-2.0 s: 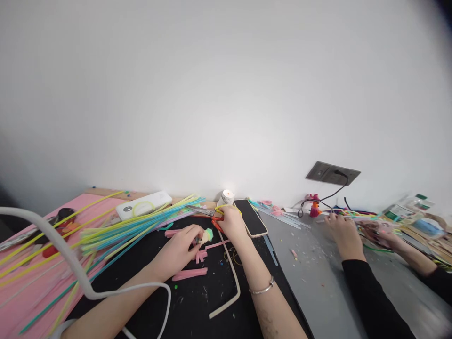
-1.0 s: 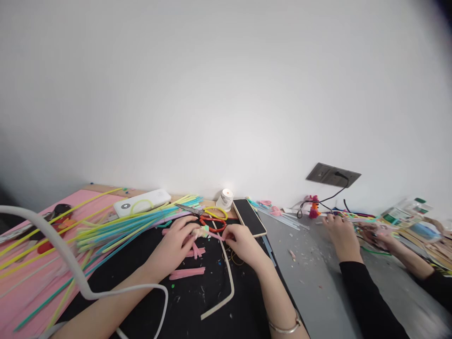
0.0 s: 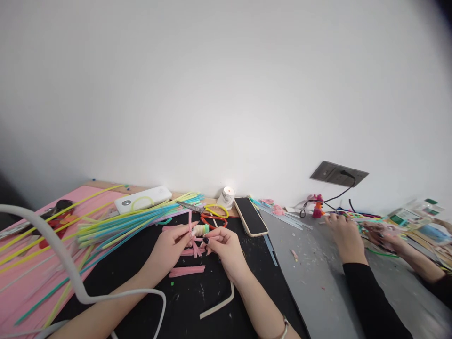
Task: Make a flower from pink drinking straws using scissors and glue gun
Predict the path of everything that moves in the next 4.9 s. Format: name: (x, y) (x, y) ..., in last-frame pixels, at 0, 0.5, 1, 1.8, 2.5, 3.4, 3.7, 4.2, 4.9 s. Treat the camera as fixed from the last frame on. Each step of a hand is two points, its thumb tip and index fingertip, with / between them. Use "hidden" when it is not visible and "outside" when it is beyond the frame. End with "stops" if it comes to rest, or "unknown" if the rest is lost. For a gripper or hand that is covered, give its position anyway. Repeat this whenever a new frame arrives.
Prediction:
short pink straw piece: (197, 236) (206, 233) (207, 235) (205, 237) (204, 235) (214, 225) (212, 227) (208, 232) (214, 227)
short pink straw piece: (195, 250) (195, 250) (195, 250) (195, 250) (195, 250) (195, 250) (195, 237) (203, 236) (193, 223)
left hand: (194, 231)/(200, 224) (193, 242)/(208, 232) (194, 245)/(209, 236) (193, 237)/(199, 239) (192, 234)/(195, 238) (189, 240)/(196, 245) (192, 236)/(196, 241) (195, 237)/(195, 231) (186, 223)/(184, 220)
right hand: (204, 240)/(207, 238) (208, 234)/(211, 238) (210, 231)/(213, 237) (213, 230)/(216, 238) (214, 229)/(216, 240) (226, 224)/(226, 234) (225, 225)/(225, 235) (220, 228)/(222, 239) (226, 226)/(228, 236)

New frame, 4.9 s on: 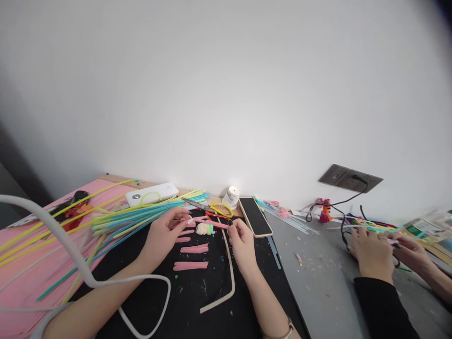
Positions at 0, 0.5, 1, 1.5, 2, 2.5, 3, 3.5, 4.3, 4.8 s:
short pink straw piece: (218, 225) (207, 237) (210, 240) (208, 235) (209, 238) (214, 222) (205, 242) (211, 241) (204, 233) (204, 225)
short pink straw piece: (198, 219) (202, 234) (205, 237) (203, 232) (210, 230) (198, 213) (202, 244) (209, 235) (204, 227) (203, 220)
pink hot glue gun: (387, 267) (387, 267) (387, 267) (387, 267) (387, 267) (387, 267) (387, 267) (387, 267) (301, 246) (308, 228)
left hand: (191, 220)/(189, 216) (200, 232)/(199, 227) (203, 239)/(203, 240) (202, 233)/(202, 240) (204, 233)/(197, 244) (194, 220)/(190, 231) (203, 243)/(199, 256) (198, 235)/(194, 249) (197, 226)/(197, 230) (193, 223)/(192, 232)
right hand: (229, 225)/(231, 235) (214, 234)/(213, 243) (216, 234)/(216, 245) (210, 235)/(211, 243) (210, 241)/(203, 243) (224, 231)/(219, 236) (207, 240)/(202, 243) (225, 229)/(222, 238) (313, 251)/(306, 237) (304, 238)/(302, 234)

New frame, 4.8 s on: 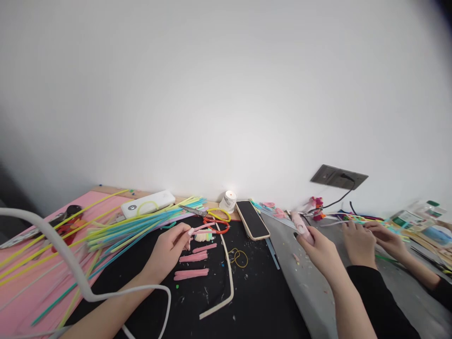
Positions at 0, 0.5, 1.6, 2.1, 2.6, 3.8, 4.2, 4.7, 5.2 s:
pink hot glue gun: (302, 228) (298, 227) (259, 246) (240, 267) hidden (226, 241) (228, 238) (230, 236) (234, 233)
right hand: (300, 237)/(297, 234) (299, 236)/(303, 231) (277, 258)/(266, 242) (263, 265)/(247, 253) unknown

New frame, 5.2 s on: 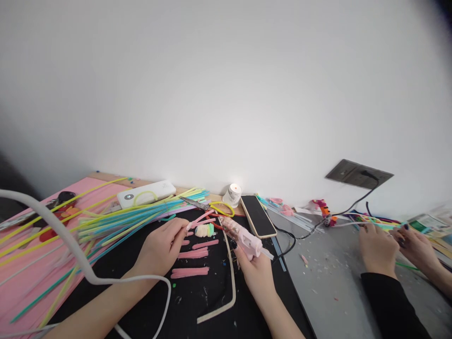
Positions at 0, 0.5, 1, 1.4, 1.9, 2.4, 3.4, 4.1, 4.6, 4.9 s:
pink hot glue gun: (242, 237) (236, 243) (233, 245) (231, 246) (228, 247) (228, 248) (230, 246) (234, 243) (236, 240) (251, 237)
left hand: (185, 228)/(189, 232) (189, 232)/(196, 230) (190, 233)/(196, 230) (190, 232)/(197, 234) (190, 233)/(197, 236) (191, 232)/(196, 236) (189, 231)/(194, 233) (188, 231)/(193, 234) (184, 229)/(192, 232) (185, 228)/(190, 232)
right hand: (238, 245)/(231, 235) (230, 250)/(224, 246) unknown

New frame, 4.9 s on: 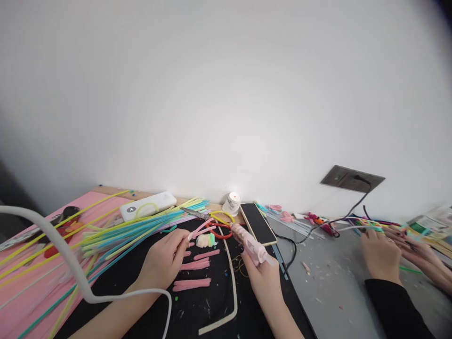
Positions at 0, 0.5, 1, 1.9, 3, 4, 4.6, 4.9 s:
short pink straw piece: (203, 231) (203, 230) (203, 232) (204, 231) (204, 231) (207, 239) (210, 252) (212, 253)
short pink straw piece: (201, 227) (202, 226) (202, 228) (203, 227) (202, 227) (207, 235) (210, 249) (212, 250)
pink hot glue gun: (251, 245) (290, 254) (298, 253) (300, 259) hidden (296, 251) (302, 258) (302, 258)
left hand: (186, 238)/(191, 242) (186, 239)/(190, 243) (187, 239)/(191, 245) (187, 240)/(191, 244) (187, 240)/(191, 244) (191, 244)/(196, 249) (195, 249)/(201, 254) (198, 249)/(201, 256)
right hand: (246, 250)/(241, 245) (292, 267)/(291, 254) (299, 264)/(299, 254) (306, 273)/(302, 262) unknown

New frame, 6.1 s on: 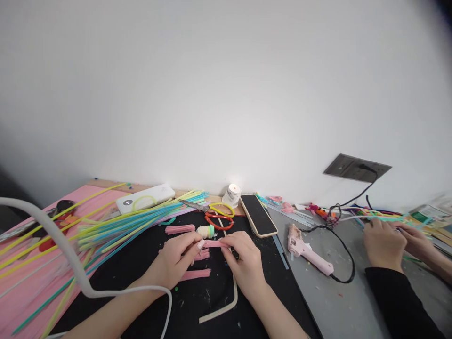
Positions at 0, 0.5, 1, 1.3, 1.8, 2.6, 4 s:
left hand: (202, 243)/(204, 249) (204, 249)/(207, 249) (204, 250)/(205, 251) (203, 251)/(204, 252) (205, 255)/(204, 256) (205, 256)/(207, 256) (203, 251)/(205, 252)
right hand: (226, 243)/(220, 245) (222, 246)/(216, 248) (221, 248)/(215, 251) stops

